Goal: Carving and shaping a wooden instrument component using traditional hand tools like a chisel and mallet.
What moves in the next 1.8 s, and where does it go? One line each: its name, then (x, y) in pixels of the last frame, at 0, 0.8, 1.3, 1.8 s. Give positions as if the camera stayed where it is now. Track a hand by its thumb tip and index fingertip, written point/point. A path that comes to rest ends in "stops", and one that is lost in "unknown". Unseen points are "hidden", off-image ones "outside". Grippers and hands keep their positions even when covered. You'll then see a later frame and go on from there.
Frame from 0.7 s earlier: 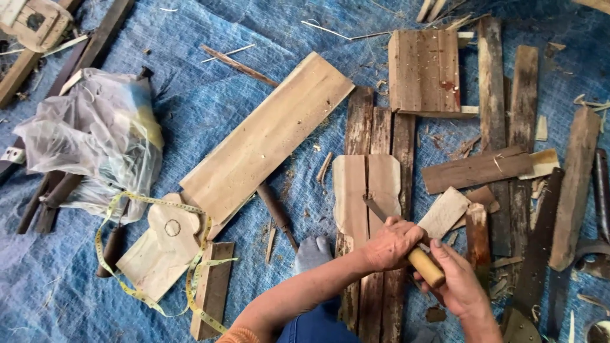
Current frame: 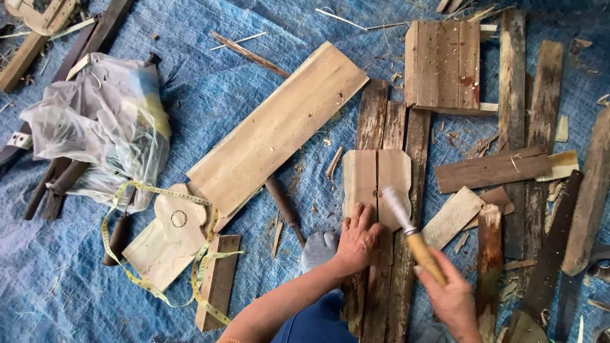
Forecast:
wooden-handled chisel: (413, 234) (410, 220) (411, 225) (402, 228)
shaped wooden panel with center seam: (376, 200) (375, 207) (388, 205) (388, 202)
left hand: (375, 248)/(379, 227) (364, 222)/(341, 191) (364, 212)/(358, 187) (381, 250)/(367, 195)
right hand: (420, 274)/(434, 246) (393, 255)/(406, 252) (391, 258)/(405, 254) (378, 258)/(390, 254)

